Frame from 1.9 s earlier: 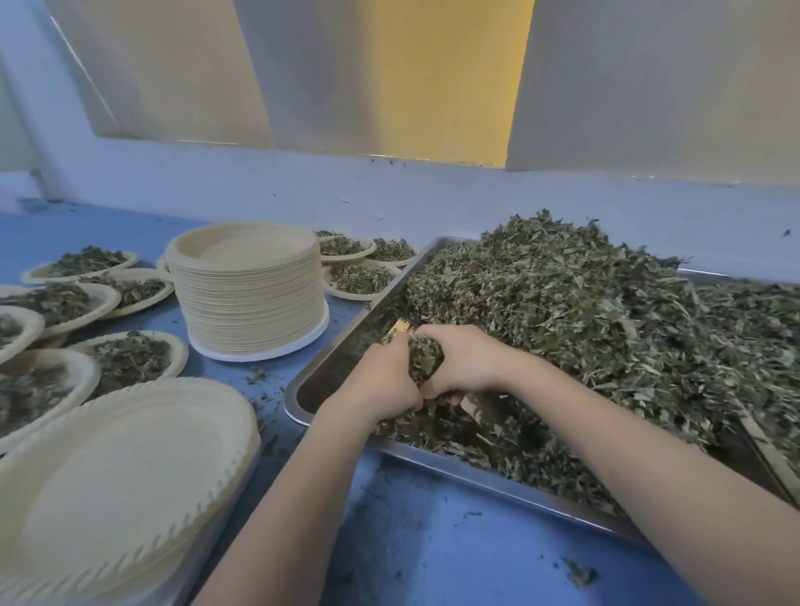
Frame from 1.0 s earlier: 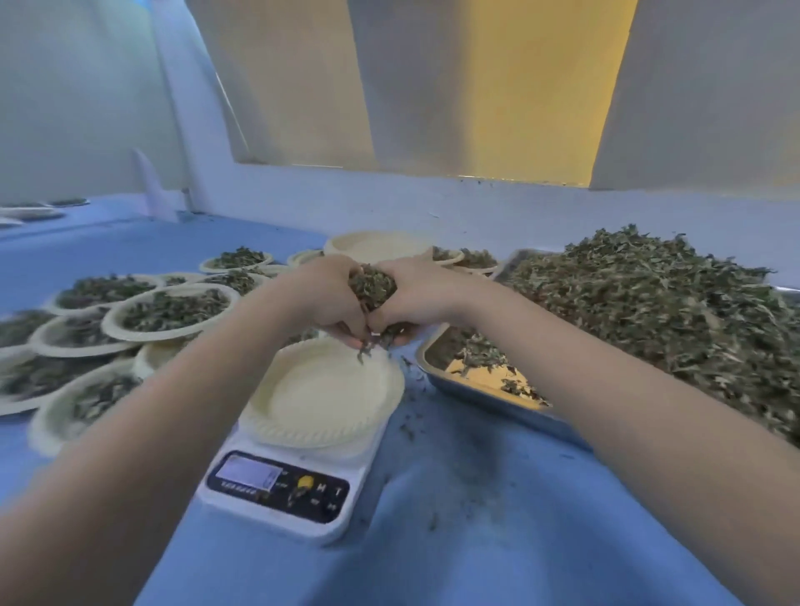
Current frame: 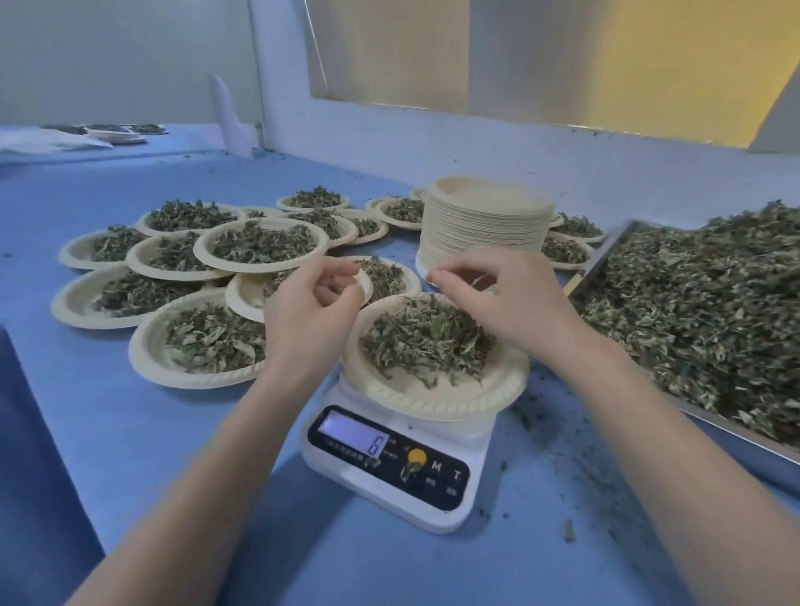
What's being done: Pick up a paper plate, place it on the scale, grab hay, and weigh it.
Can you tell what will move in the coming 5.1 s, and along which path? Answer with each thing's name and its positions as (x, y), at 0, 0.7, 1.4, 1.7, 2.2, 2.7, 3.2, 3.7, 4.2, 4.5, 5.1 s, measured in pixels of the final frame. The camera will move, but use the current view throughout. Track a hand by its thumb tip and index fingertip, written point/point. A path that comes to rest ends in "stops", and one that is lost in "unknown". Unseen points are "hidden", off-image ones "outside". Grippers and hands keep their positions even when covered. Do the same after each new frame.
beige paper plate: (435, 359) (435, 359) (435, 359) (435, 359) (435, 359) (435, 359) (435, 359) (435, 359) (435, 359) (435, 359) (409, 300)
handful of dried green hay: (428, 340) (428, 340) (428, 340) (428, 340) (428, 340) (428, 340) (428, 340) (428, 340) (428, 340) (428, 340) (401, 284)
pinch of dried green hay: hidden hidden hidden (597, 352) (540, 271) (455, 307) (455, 307) (455, 307) (455, 307) (455, 307) (432, 244)
left hand: (354, 282)/(362, 269) (354, 306)/(352, 295) (358, 312)/(357, 301) (359, 312)/(354, 299) (358, 311)/(355, 299) (356, 311)/(353, 300) (354, 315)/(353, 304) (354, 316)/(352, 306) (353, 313)/(353, 304) (349, 315)/(348, 311) (318, 266)/(333, 286)
right hand: (433, 273)/(427, 282) (494, 272)/(492, 262) (559, 341)/(581, 341) (564, 354)/(568, 346) (525, 275)/(517, 259) (487, 264)/(480, 262) (490, 271)/(480, 267) (491, 281)/(481, 274) (488, 289)/(478, 284) (487, 302)/(478, 291) (483, 269)/(476, 284)

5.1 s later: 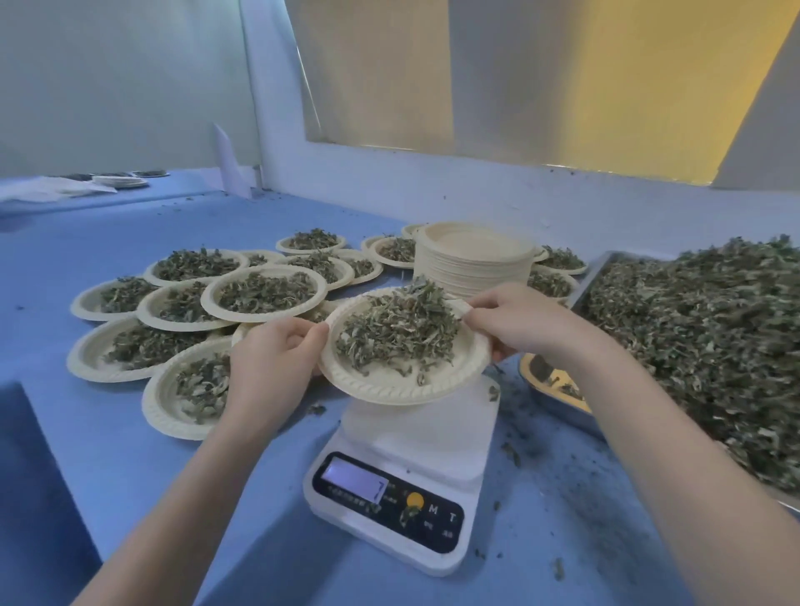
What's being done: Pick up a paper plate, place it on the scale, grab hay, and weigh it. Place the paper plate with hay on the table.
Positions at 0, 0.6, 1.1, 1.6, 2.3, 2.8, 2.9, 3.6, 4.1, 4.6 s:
beige paper plate: (404, 347) (252, 203) (278, 227) (288, 250) (282, 246) stops
beige paper plate: (475, 241) (475, 241) (475, 241) (475, 241) (475, 241) (471, 249) (475, 250) (493, 206) (425, 366) (422, 385)
handful of dried green hay: (396, 334) (243, 194) (271, 220) (279, 242) stops
pinch of dried green hay: (422, 296) (256, 163) (277, 200) (285, 224) hidden hidden hidden hidden hidden hidden
left hand: (320, 319)/(333, 337) (182, 190)/(183, 217) (233, 231)/(227, 231) (249, 253)/(250, 257) (323, 201)/(322, 204) (426, 245)/(429, 240) (422, 242)/(428, 242) (422, 192)/(432, 185) (353, 364)/(358, 368) (352, 358)/(342, 367)
right hand: (471, 316)/(466, 329) (307, 203)/(309, 199) (311, 220)/(324, 219) (306, 240)/(316, 236) (336, 193)/(335, 209) (523, 241)/(523, 231) (529, 243)/(530, 228) (564, 205)/(560, 210) (503, 367)/(495, 364) (469, 345)/(482, 352)

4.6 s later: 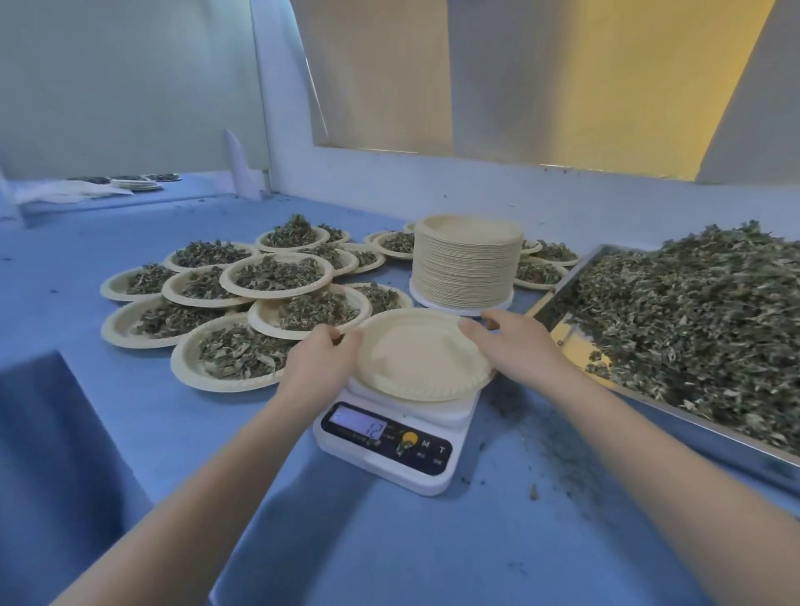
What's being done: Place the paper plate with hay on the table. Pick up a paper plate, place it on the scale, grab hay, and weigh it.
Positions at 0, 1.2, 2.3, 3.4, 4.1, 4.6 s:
handful of dried green hay: hidden hidden hidden (715, 320) (641, 291) (595, 323)
left hand: (355, 324)/(346, 336) (340, 347)/(339, 349) (385, 334)/(382, 316) (742, 348)/(698, 285) (681, 331)/(627, 244) (613, 343)/(568, 283)
right hand: (460, 313)/(473, 324) (439, 445)/(447, 315) (423, 436)/(420, 299) (722, 343)/(750, 272) (652, 276)/(664, 270) (603, 305)/(605, 305)

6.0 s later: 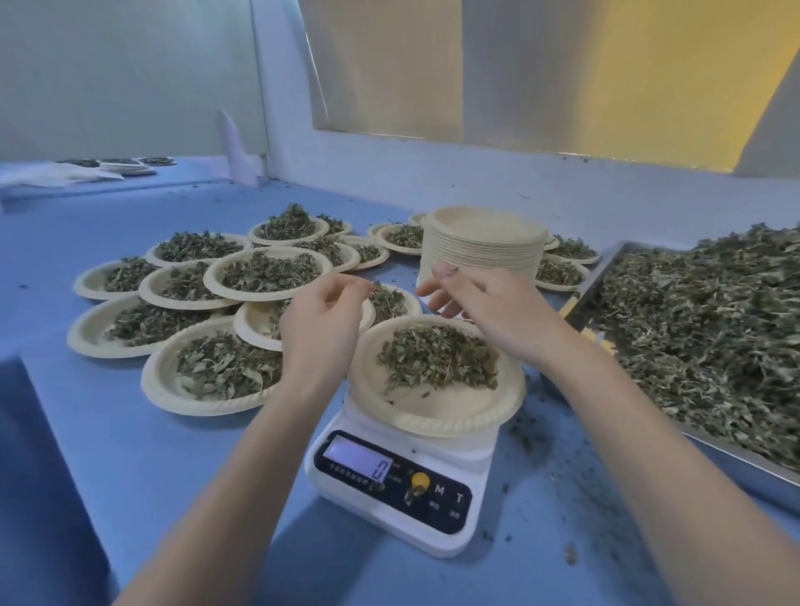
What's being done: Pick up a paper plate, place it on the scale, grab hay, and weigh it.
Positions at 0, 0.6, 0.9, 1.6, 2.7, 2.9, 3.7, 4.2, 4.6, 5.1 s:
left hand: (359, 281)/(376, 283) (403, 299)/(418, 286) (592, 348)/(612, 326) (597, 372)/(592, 336) (351, 310)/(373, 299) (342, 320)/(358, 309) (348, 334)/(356, 320) (380, 326)/(397, 313) (346, 337)/(354, 319) (357, 345)/(364, 339)
right hand: (434, 259)/(414, 297) (433, 307)/(425, 308) (594, 357)/(599, 357) (596, 359)/(598, 378) (437, 288)/(438, 304) (447, 305)/(433, 292) (458, 320)/(445, 296) (549, 364)/(558, 363) (547, 348)/(563, 368) (513, 440)/(475, 318)

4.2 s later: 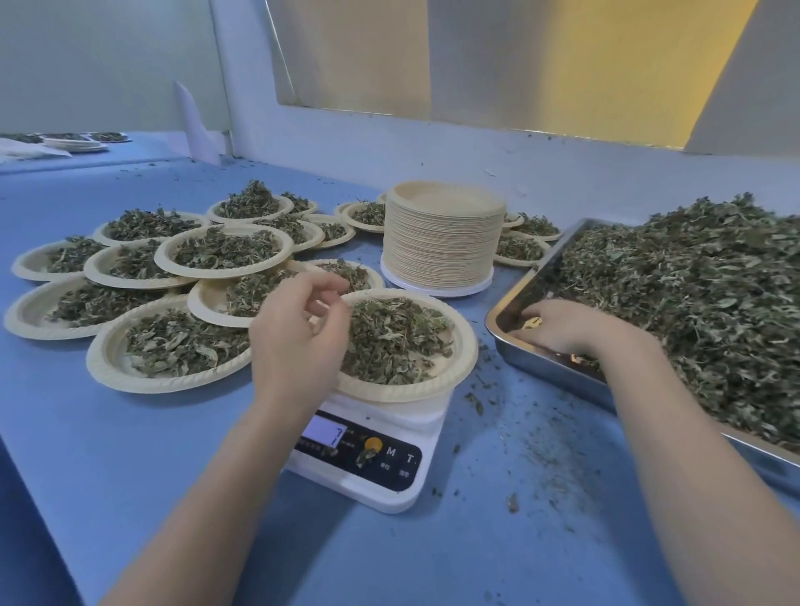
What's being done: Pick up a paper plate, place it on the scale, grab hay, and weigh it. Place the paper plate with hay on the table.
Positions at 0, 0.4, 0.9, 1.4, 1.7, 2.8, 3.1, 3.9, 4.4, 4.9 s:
beige paper plate: (392, 344) (392, 344) (389, 344) (376, 316) (294, 237) (202, 211) (201, 208) (209, 210) stops
beige paper plate: (445, 200) (445, 200) (445, 200) (445, 200) (445, 200) (445, 200) (445, 200) (445, 200) (442, 211) (442, 173)
handful of dried green hay: (392, 334) (392, 334) (392, 334) (376, 309) (296, 235) (200, 208) (195, 204) (202, 204) stops
pinch of dried green hay: (386, 362) (386, 362) (386, 362) (371, 337) (293, 256) hidden hidden hidden hidden hidden
left hand: (333, 298)/(349, 284) (300, 310)/(307, 292) (313, 319)/(320, 312) (293, 289)/(303, 285) (215, 232)/(218, 231) (143, 216)/(145, 223) (128, 194)/(146, 197) (388, 166)/(393, 164) (389, 198)/(395, 189) (373, 156)/(382, 146)
right hand: (505, 334)/(515, 333) (503, 319)/(518, 337) (461, 402)/(433, 290) (432, 378)/(397, 284) (370, 271)/(345, 227) (248, 201)/(245, 200) (238, 189)/(244, 189) (418, 166)/(420, 167) (493, 207)/(488, 212) (506, 165)/(496, 176)

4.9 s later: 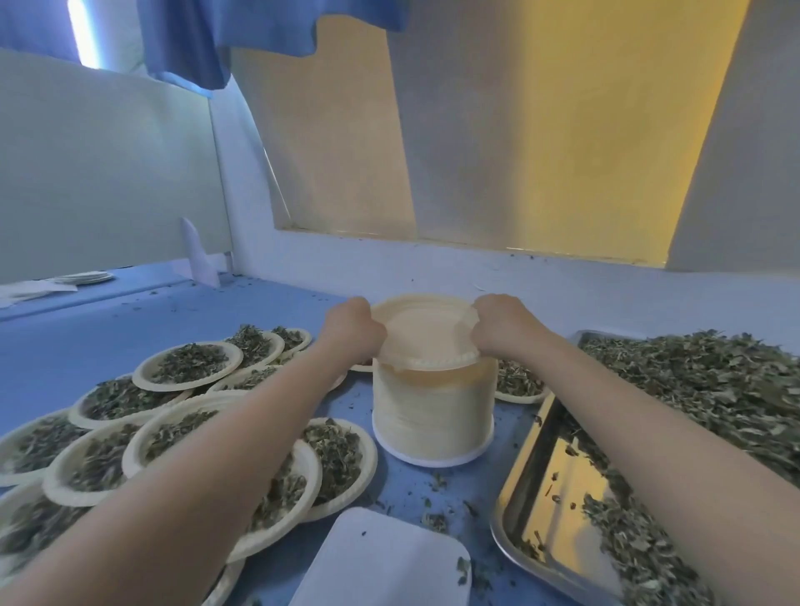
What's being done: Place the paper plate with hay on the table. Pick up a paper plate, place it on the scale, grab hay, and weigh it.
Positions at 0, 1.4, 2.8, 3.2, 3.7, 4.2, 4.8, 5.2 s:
beige paper plate: (428, 331) (376, 578) outside stops
handful of dried green hay: hidden hidden (653, 534) (645, 530) (592, 444) (377, 537) (359, 582) (359, 582)
left hand: (355, 330)/(363, 326) (250, 580)/(282, 592) outside/(621, 508) (641, 596)/(622, 539) (566, 488)/(573, 430) (362, 587)/(377, 486) (300, 507)/(314, 501) (258, 528)/(275, 527)
right hand: (491, 328)/(483, 339) (446, 508)/(434, 499) (650, 598)/(643, 541) (649, 593)/(617, 536) (586, 492)/(563, 432) (362, 590)/(345, 496) (375, 503)/(376, 490) (367, 510)/(369, 502)

